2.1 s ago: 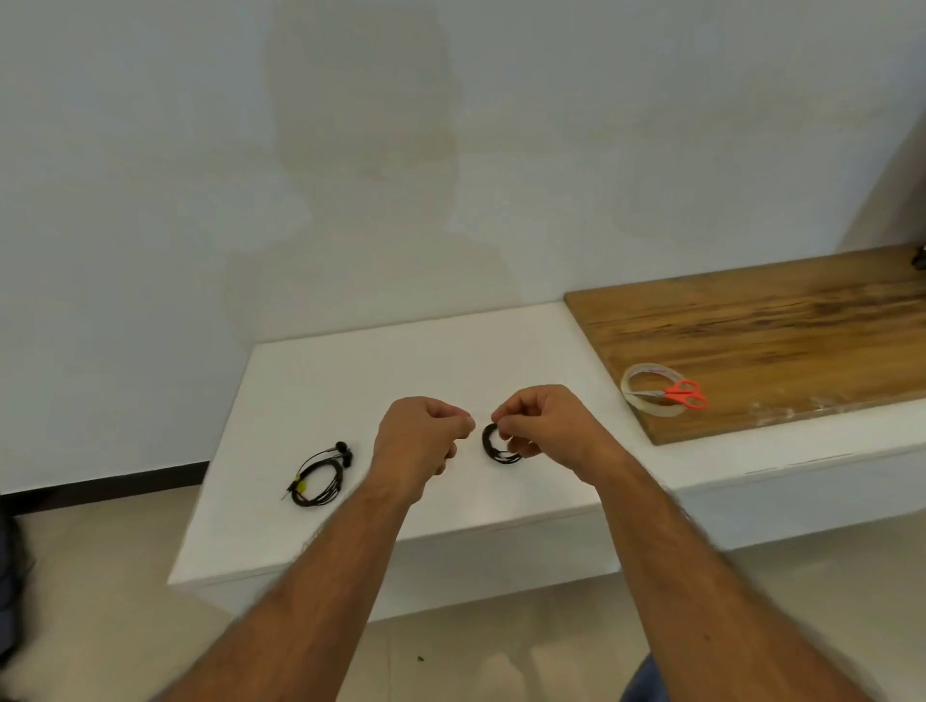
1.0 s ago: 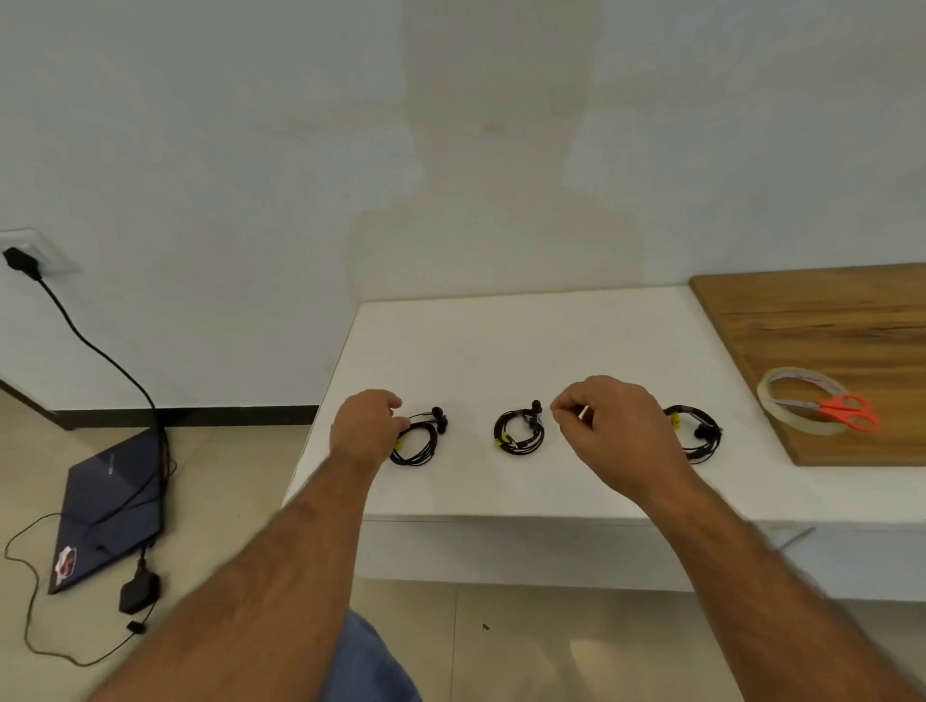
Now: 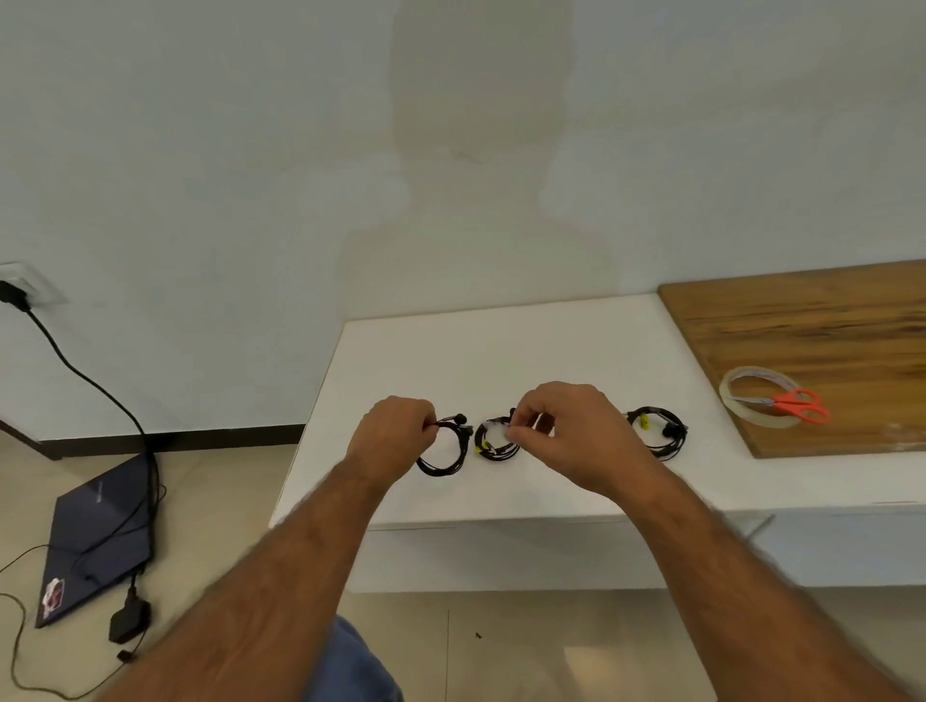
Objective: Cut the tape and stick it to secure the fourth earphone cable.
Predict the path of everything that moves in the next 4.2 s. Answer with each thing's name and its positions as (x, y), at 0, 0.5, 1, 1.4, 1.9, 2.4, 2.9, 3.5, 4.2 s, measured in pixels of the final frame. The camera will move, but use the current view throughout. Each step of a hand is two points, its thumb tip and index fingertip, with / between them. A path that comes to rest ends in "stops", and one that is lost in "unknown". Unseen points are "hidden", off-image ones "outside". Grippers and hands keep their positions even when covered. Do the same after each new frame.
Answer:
coiled black earphones with yellow tag: (443, 447) (497, 463) (528, 479) (526, 480) (524, 474) (519, 465) (518, 476) (523, 485) (528, 489)
small piece of clear tape: (496, 431) (511, 429) (523, 431) hidden hidden hidden hidden (528, 437) (539, 448)
left hand: (427, 422)/(426, 433) (484, 420)/(483, 436) (513, 422)/(523, 425) (517, 424)/(527, 429) (515, 410)/(522, 426) (516, 401)/(518, 426) (523, 415)/(528, 417) (518, 439)/(533, 423) (527, 443)/(541, 434)
right hand: (506, 428)/(513, 436) (527, 449)/(528, 455) (523, 429)/(537, 433) (526, 430)/(533, 433) (537, 423)/(541, 431) (535, 420)/(539, 430) (539, 433)/(539, 441) (530, 442)/(537, 445) (560, 433)/(550, 445)

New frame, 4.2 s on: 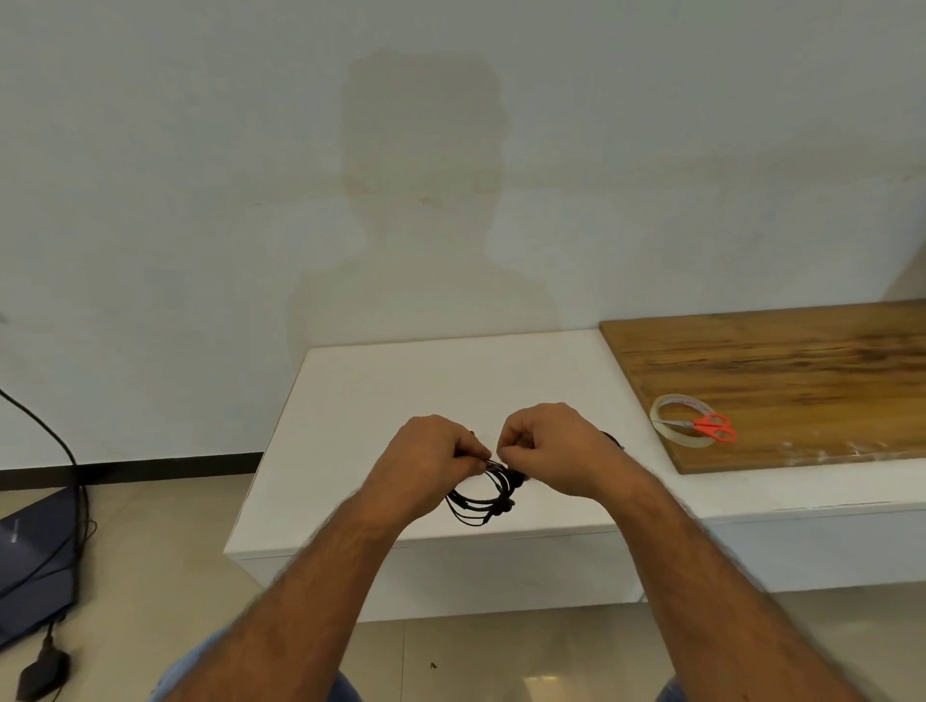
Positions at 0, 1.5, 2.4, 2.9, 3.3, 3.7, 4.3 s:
coiled black earphones with yellow tag: (480, 494) (511, 497) (525, 497) (503, 486) (486, 483) (486, 479) (489, 502)
small piece of clear tape: (492, 463) (527, 465) (534, 459) (500, 461) (480, 454) (474, 450) hidden
left hand: (481, 459)/(493, 452) (521, 466)/(529, 460) (525, 456)/(526, 460) (490, 456)/(490, 478) (478, 452)/(484, 471) (477, 450)/(481, 466) (488, 473)/(487, 482)
right hand: (510, 449)/(501, 460) (520, 466)/(520, 472) (530, 469)/(513, 477) (514, 467)/(504, 454) (494, 469)/(485, 453) (483, 447)/(483, 453) (493, 467)/(497, 469)

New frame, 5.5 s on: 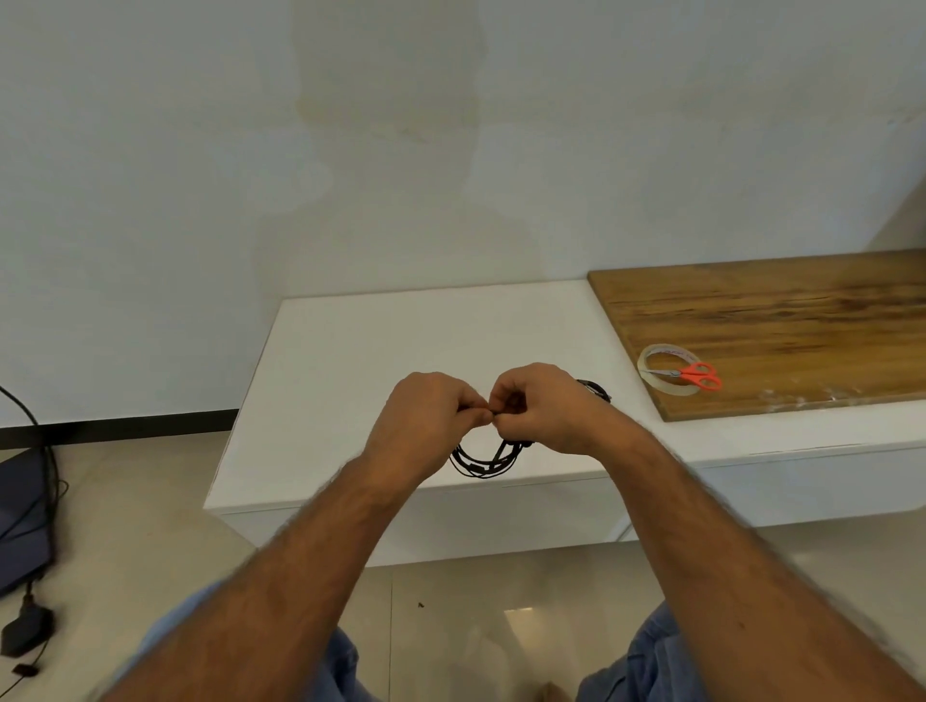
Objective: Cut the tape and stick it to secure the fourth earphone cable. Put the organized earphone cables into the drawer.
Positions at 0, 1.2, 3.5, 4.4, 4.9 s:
coiled black earphones with yellow tag: (486, 447) (374, 423) stops
left hand: (490, 407)/(490, 401) (361, 406)/(363, 412) (486, 487)/(485, 484) (450, 570)/(458, 564) (491, 498)/(483, 509)
right hand: (500, 425)/(494, 420) (503, 388)/(499, 393) (560, 576)/(524, 584) (496, 571)/(485, 561) (550, 438)/(543, 442)

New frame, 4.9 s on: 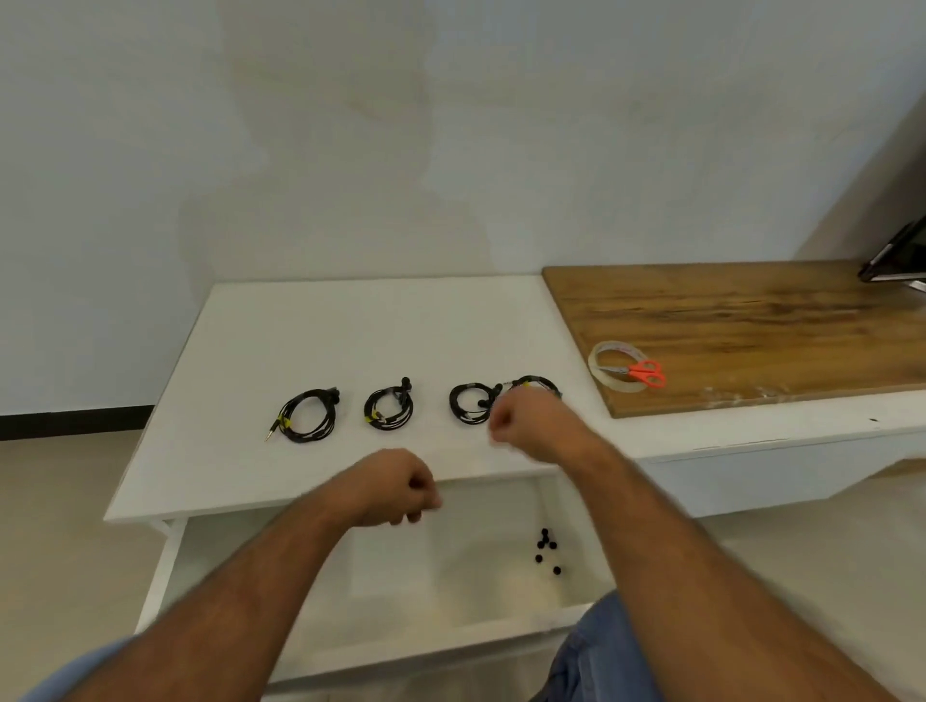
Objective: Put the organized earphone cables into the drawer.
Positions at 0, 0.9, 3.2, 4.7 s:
small coiled black earphones: (472, 402) (475, 415) (451, 546) (437, 560)
large coiled black earphones with yellow tag: (535, 388) (527, 401) (502, 542) (503, 529)
left hand: (438, 498)/(429, 509) (466, 387)/(466, 386) (441, 538)/(434, 541) (309, 403)/(309, 400)
right hand: (500, 434)/(493, 439) (540, 380)/(535, 379) (475, 544)/(485, 526) (395, 385)/(394, 385)

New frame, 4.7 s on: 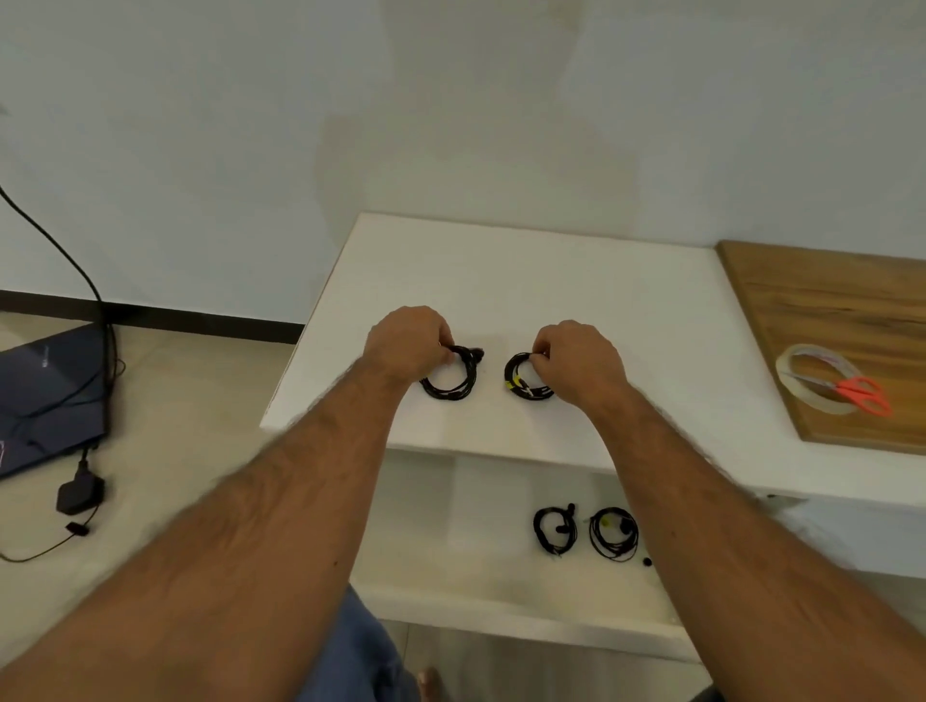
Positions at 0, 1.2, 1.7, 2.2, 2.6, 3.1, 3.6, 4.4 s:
coiled black earphones with yellow tag: (450, 373) (446, 552) (437, 533) (429, 518) (424, 519) hidden hidden hidden
small coiled black earphones with yellow tag: (527, 376) (514, 553) (496, 525) (502, 528) (502, 528) (502, 528) (502, 528) hidden
white drawer: (499, 564) (499, 564) (499, 564) (499, 564) (499, 564) (537, 631) (535, 590) (526, 506)
left hand: (451, 353)/(450, 350) (436, 521)/(432, 509) unknown
right hand: (542, 350)/(537, 350) (518, 533)/(524, 534) (502, 516)/(504, 515) (497, 508)/(499, 499) (515, 530)/(521, 522) (575, 669)/(560, 553) (562, 595)/(568, 457) (549, 459)/(550, 422)

